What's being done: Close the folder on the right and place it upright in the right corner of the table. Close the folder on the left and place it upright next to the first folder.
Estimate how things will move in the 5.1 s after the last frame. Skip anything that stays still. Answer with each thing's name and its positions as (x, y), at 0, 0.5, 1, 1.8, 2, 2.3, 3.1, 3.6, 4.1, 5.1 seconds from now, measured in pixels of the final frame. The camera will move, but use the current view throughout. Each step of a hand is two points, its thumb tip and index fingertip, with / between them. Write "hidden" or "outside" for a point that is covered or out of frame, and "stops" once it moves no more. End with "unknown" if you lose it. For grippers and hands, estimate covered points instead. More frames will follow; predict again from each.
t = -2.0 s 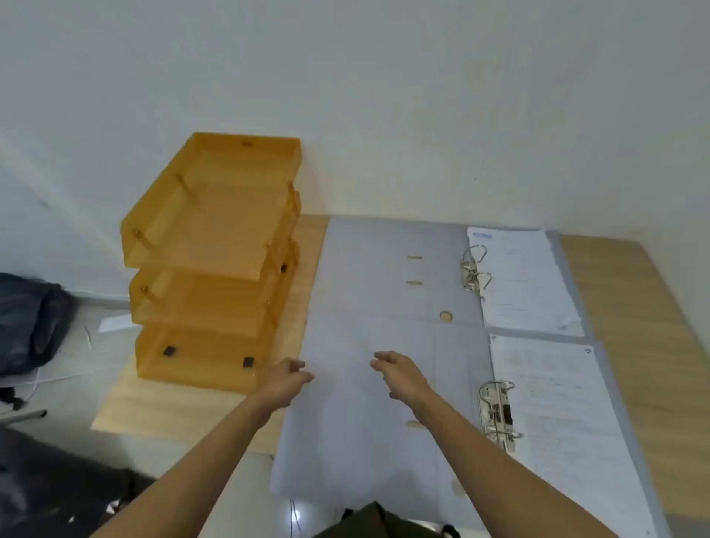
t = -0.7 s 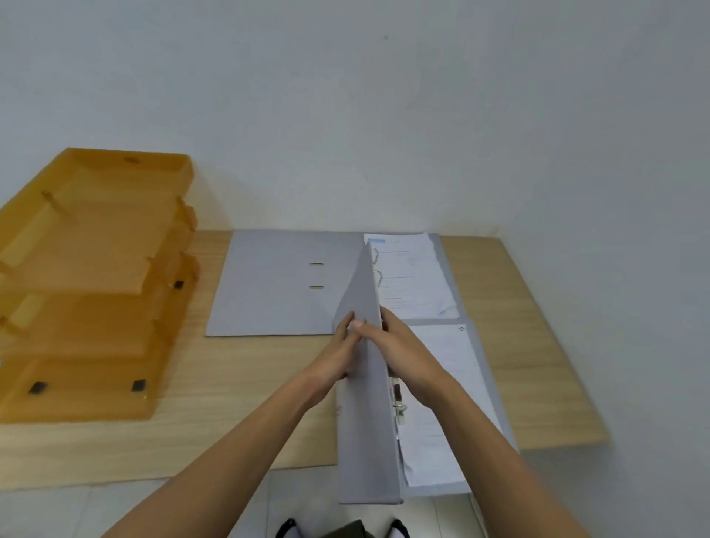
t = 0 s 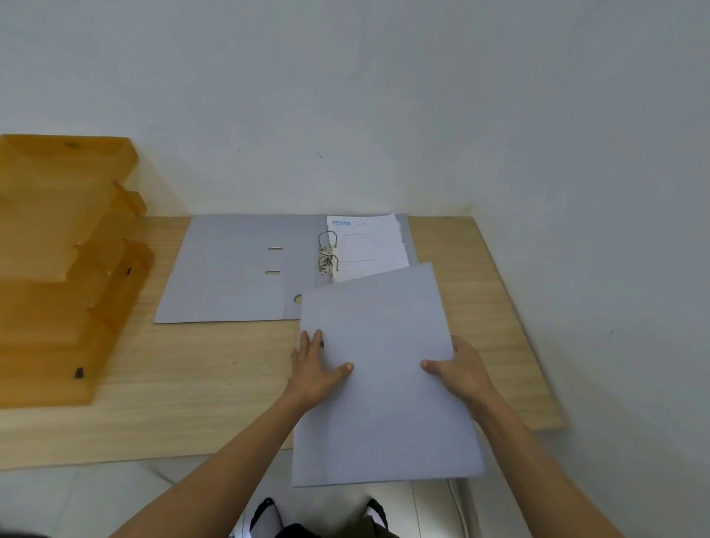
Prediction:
grey lever arch folder: (383, 377) (381, 387) (377, 395) (462, 330) (492, 272) (504, 246) (508, 225) (502, 221) (492, 236) (492, 236)
left hand: (351, 362)/(315, 330) (350, 382)/(324, 361) (344, 361)/(329, 366) (482, 308)/(482, 283) (512, 293)/(505, 241) (519, 268)/(512, 205) (539, 246)/(516, 197) (531, 241)/(510, 204) (507, 236)/(501, 213) (211, 293)/(212, 287)
right hand: (422, 369)/(428, 348) (423, 387)/(433, 350) (404, 397)/(414, 372) (495, 276)/(488, 266) (503, 249)/(534, 216) (521, 268)/(534, 237) (559, 249)/(563, 233) (548, 257)/(559, 226) (532, 248)/(542, 225) (277, 294)/(281, 280)

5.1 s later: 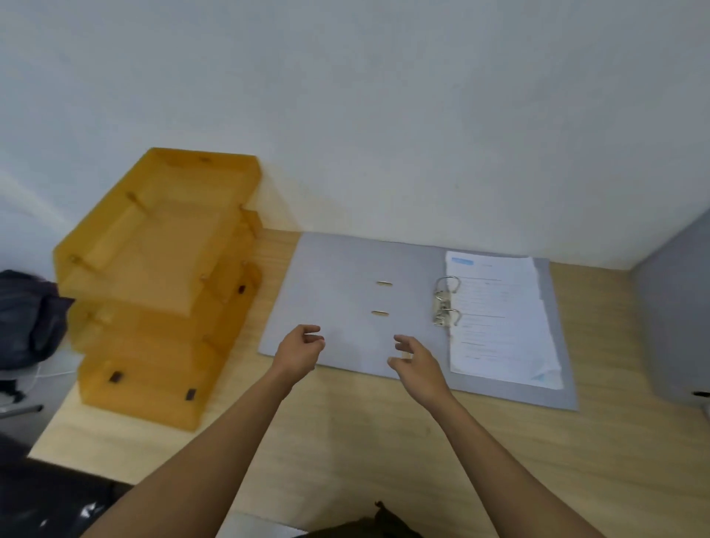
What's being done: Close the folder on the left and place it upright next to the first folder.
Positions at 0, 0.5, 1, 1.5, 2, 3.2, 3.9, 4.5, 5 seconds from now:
grey lever arch folder: (422, 316) (422, 316) (424, 303) (467, 306) (482, 299) (500, 352) (570, 324) (666, 310) (667, 312)
left hand: (319, 343)/(318, 331) (274, 331)/(255, 333) (286, 293)/(292, 298) (375, 268)/(408, 264) (464, 338)/(439, 315) (477, 352)/(451, 360) (645, 347)/(624, 328) (702, 401)/(681, 298) outside/(667, 314)
right hand: (391, 357)/(393, 336) (359, 358)/(372, 340) (341, 306)/(344, 301) (399, 271)/(394, 258) (543, 344)/(537, 314) (540, 412)/(540, 388) (675, 341)/(626, 319) outside outside

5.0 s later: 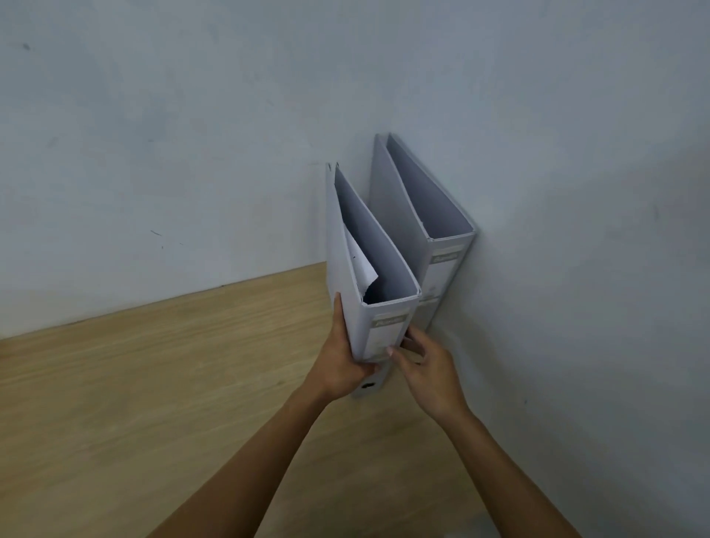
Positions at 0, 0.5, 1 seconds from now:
grey lever arch folder: (369, 283) (380, 263) (379, 251)
left hand: (382, 366)/(338, 294) (384, 341)/(347, 274) (387, 326)/(349, 262)
right hand: (389, 349)/(389, 318) (404, 317)/(409, 311) (409, 310)/(404, 301)

